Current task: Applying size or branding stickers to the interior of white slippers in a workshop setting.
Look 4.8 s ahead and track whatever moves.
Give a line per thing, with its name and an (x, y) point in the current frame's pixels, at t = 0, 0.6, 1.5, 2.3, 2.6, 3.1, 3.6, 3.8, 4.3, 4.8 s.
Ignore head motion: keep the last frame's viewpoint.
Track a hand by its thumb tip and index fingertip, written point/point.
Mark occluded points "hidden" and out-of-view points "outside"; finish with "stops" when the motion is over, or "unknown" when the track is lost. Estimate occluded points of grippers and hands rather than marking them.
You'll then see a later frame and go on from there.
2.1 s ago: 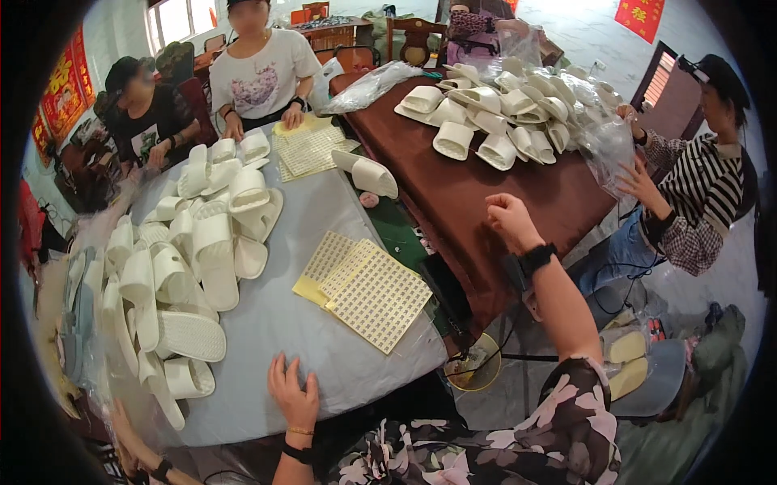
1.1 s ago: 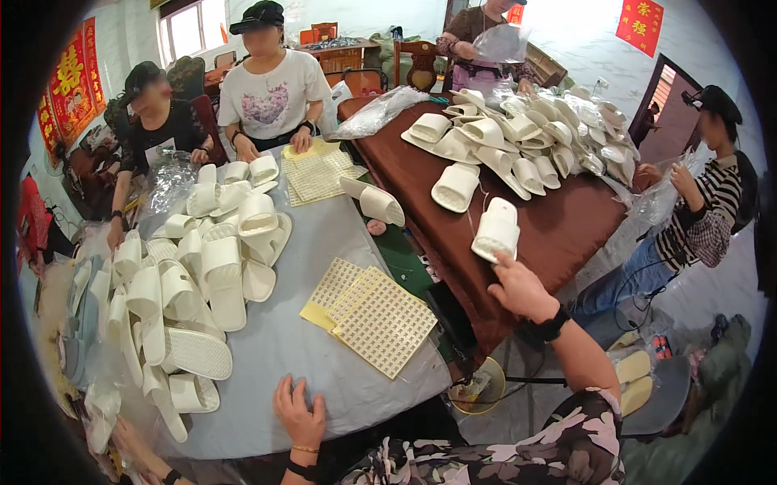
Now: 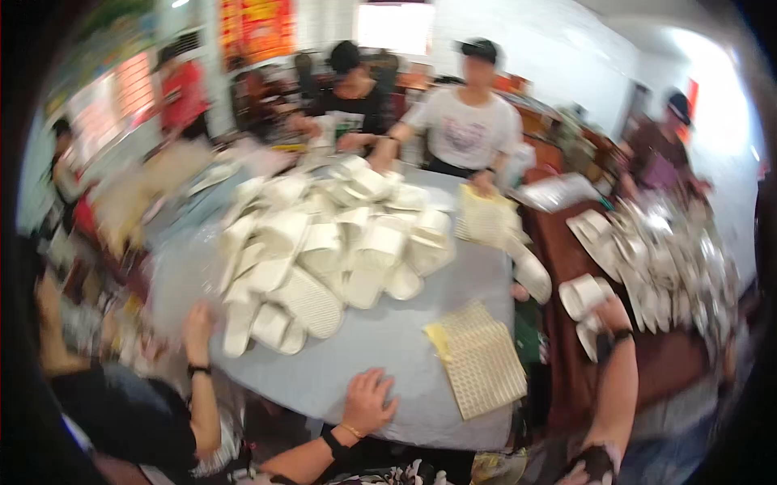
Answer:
pair of white slippers: (588, 303) (493, 349) (393, 355) (398, 350) (399, 352) (396, 353) stops
left hand: (406, 398)/(401, 380) (433, 423)/(426, 382) (398, 418)/(388, 384) (414, 408)/(412, 378) (412, 409)/(411, 379) (412, 410)/(411, 379) (465, 368)/(461, 355) (466, 364)/(462, 351) (472, 362)/(467, 352) (462, 352)/(459, 351)
right hand: (617, 323)/(620, 316) (538, 363)/(534, 349) (422, 406)/(436, 379) (482, 364)/(486, 353) (477, 362)/(476, 353) (473, 359)/(471, 353) (475, 359)/(474, 348) (479, 359)/(478, 347) (490, 359)/(489, 351) (479, 353)/(479, 347)

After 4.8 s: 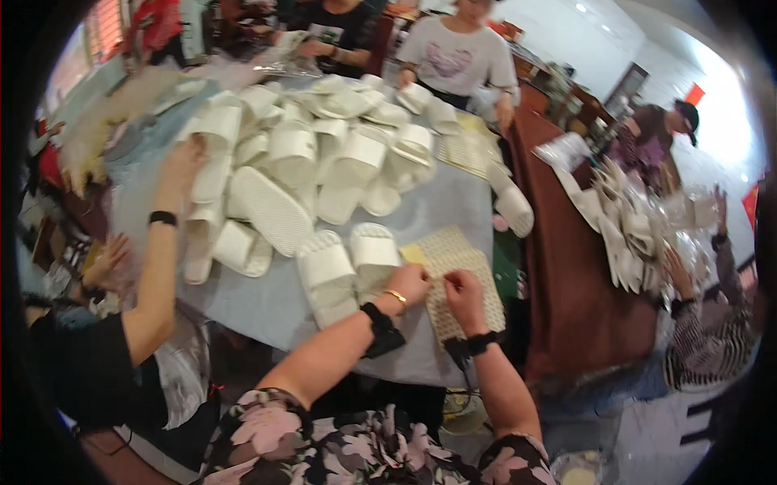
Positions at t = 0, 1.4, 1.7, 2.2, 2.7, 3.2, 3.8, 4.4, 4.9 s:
small size sticker: hidden (443, 285) (456, 287) (441, 302) (408, 312) (408, 303) hidden hidden hidden
left hand: (430, 281)/(425, 280) (439, 287)/(438, 287) (438, 285)/(438, 282) (437, 310)/(434, 300) (404, 316)/(406, 315) (383, 315)/(390, 298) (383, 325)/(372, 298) stops
right hand: (448, 282)/(448, 276) (449, 288)/(449, 287) (457, 286)/(455, 286) (444, 304)/(440, 306) (412, 315)/(411, 311) (410, 305)/(410, 305) (395, 297)/(400, 297) (392, 295)/(400, 292) (403, 287)/(411, 285)

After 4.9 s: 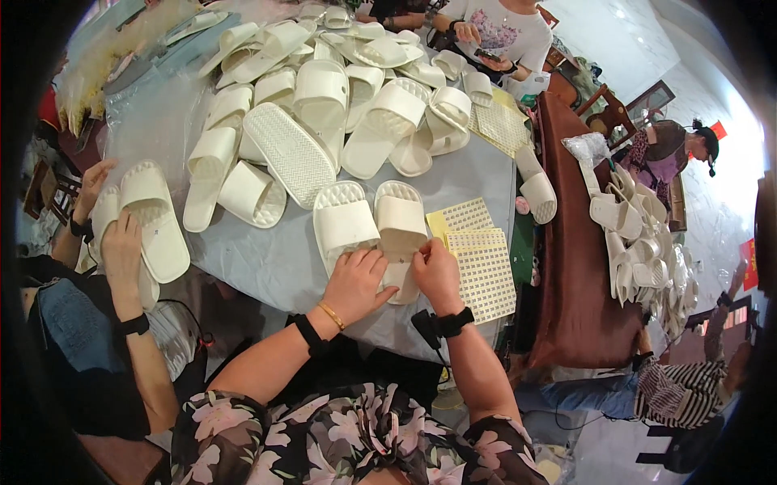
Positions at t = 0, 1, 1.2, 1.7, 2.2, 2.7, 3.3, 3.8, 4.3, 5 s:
right hand: (414, 253)/(422, 251) (433, 283)/(433, 271) (474, 278)/(502, 237) (406, 287)/(424, 255) (410, 280)/(430, 246) (418, 273)/(467, 238) (384, 271)/(405, 226) (493, 257)/(530, 227) (449, 315)/(453, 302) (438, 309)/(441, 299)

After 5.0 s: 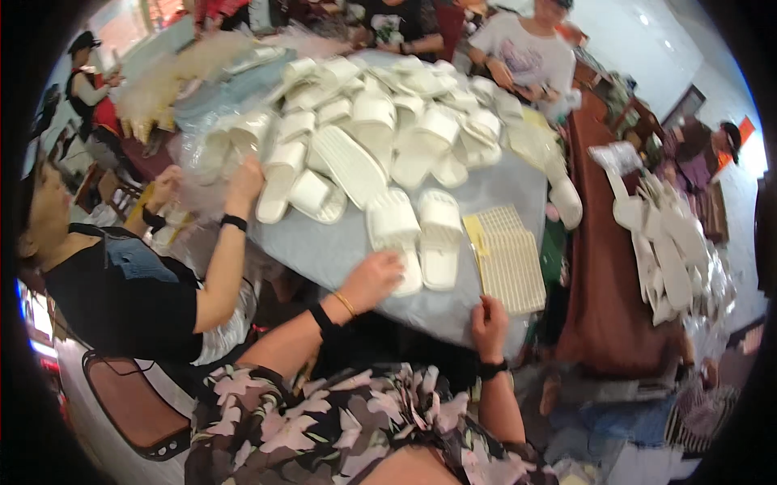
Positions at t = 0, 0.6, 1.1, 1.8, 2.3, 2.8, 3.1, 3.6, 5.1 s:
left hand: (397, 281)/(400, 273) (409, 279)/(409, 275) (403, 286)/(403, 280) (401, 293)/(401, 289) (398, 293)/(402, 285) (400, 285)/(402, 282) (401, 287)/(403, 281) (401, 289)/(402, 281) (435, 258)/(432, 257)
right hand: (479, 306)/(482, 297) (484, 306)/(486, 301) (482, 310)/(483, 305) (438, 314)/(437, 300) (424, 317)/(419, 296) (424, 315)/(416, 294) (423, 316)/(415, 296) (424, 316)/(415, 293) (422, 313)/(417, 289)

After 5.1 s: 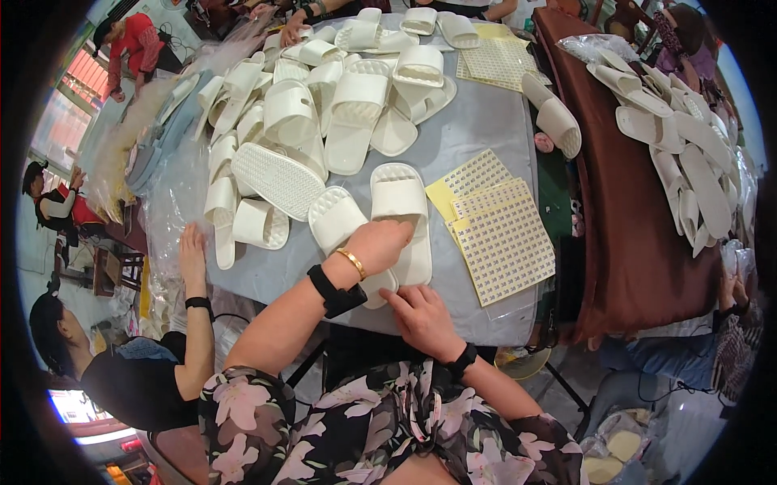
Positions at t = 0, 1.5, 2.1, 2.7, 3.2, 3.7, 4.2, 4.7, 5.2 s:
pair of white slippers: (378, 218) (389, 220) (391, 210) (379, 191) (279, 95) (302, 108) stops
pair of white slippers: hidden hidden hidden hidden hidden hidden (679, 194) (679, 194) (667, 181)
left hand: (401, 241)/(399, 240) (380, 261)/(380, 251) (427, 246)/(396, 212) (417, 255)/(379, 216) (323, 106)/(286, 81) (223, 208)/(133, 189) (385, 295)/(374, 266) (386, 293)/(379, 267) (390, 296)/(383, 277)
right hand: (402, 313)/(386, 291) (407, 310)/(390, 289) (418, 299)/(410, 280) (428, 304)/(417, 288) (422, 299)/(413, 288) (419, 303)/(411, 294) (533, 249)/(532, 229) (651, 206)/(658, 197) (635, 192)/(641, 179)

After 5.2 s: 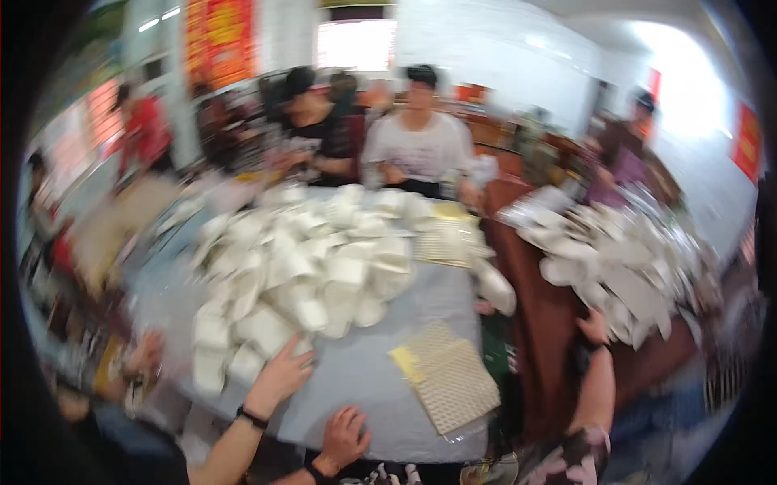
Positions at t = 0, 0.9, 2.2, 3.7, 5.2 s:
pair of white slippers: (603, 303) hidden (525, 332) (340, 405) (348, 408)
left hand: (367, 431)/(361, 416) (386, 427)/(385, 410) (377, 425)/(374, 410) (340, 399)/(348, 391) (318, 419)/(307, 397)
right hand: (578, 322)/(584, 309) (615, 334)/(621, 326) (599, 330)/(584, 314) (666, 348)/(602, 244) (384, 395)/(391, 381)

